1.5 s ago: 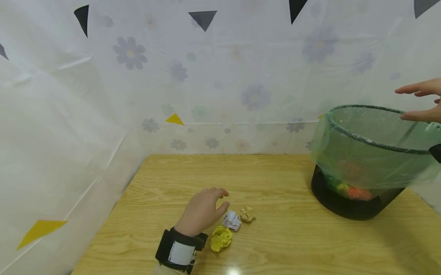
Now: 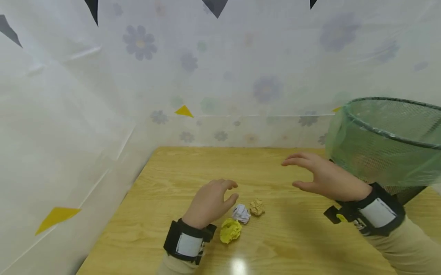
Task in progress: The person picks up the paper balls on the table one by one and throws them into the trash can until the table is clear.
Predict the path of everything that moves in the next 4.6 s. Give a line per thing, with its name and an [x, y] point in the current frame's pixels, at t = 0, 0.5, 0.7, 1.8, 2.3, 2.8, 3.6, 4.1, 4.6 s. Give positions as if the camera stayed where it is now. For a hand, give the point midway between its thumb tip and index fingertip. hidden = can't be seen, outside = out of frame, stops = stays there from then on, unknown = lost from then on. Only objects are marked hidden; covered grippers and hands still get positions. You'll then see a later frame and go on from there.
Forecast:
tan paper ball: [257, 208] [257, 208] [257, 208] [258, 209] [262, 207] [268, 203] [280, 194] [282, 191] [287, 188]
right hand: [289, 176] [261, 204] [257, 207] [259, 213] [261, 212] [267, 207] [277, 198] [279, 197] [283, 193]

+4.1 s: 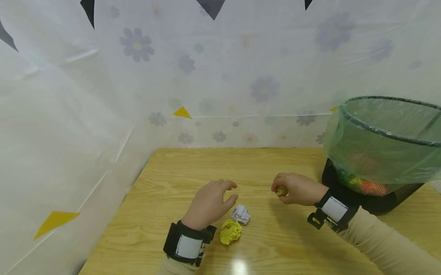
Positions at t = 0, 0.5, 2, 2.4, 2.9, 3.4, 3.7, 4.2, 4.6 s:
tan paper ball: [281, 191] [286, 187] [301, 174] [307, 167] [318, 159] [325, 155] [331, 151] [341, 144] hidden
right hand: [278, 196] [283, 192] [295, 179] [301, 173] [311, 164] [318, 160] [324, 157] [332, 149] unknown

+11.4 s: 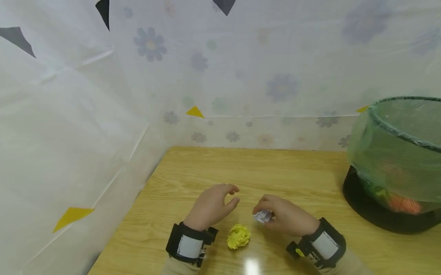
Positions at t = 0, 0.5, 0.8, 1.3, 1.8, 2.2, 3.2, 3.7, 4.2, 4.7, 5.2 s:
white paper ball: [263, 216] [267, 212] [271, 208] [276, 205] [280, 201] [283, 199] [291, 194] [294, 192] [298, 190] [303, 188] [308, 186]
right hand: [261, 219] [264, 215] [267, 212] [271, 209] [276, 205] [278, 203] [287, 198] [290, 196] [294, 193] [299, 190] [303, 188]

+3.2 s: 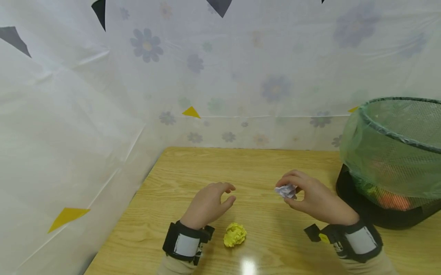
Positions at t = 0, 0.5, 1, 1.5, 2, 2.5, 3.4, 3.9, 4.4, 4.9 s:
white paper ball: [286, 192] [289, 190] [292, 187] [297, 186] [302, 184] [305, 183] [315, 180] [321, 178] [328, 177] [341, 176]
right hand: [282, 195] [285, 194] [289, 191] [293, 188] [297, 186] [301, 185] [310, 181] [316, 180] [324, 179] [335, 180]

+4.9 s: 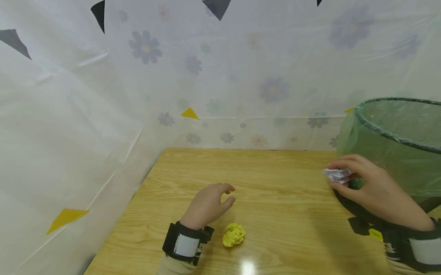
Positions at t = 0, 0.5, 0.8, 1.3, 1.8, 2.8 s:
white paper ball: [338, 176] [350, 176] [358, 174] [367, 170] [375, 164] [397, 150]
right hand: [332, 179] [345, 179] [353, 177] [362, 173] [371, 167] [386, 146]

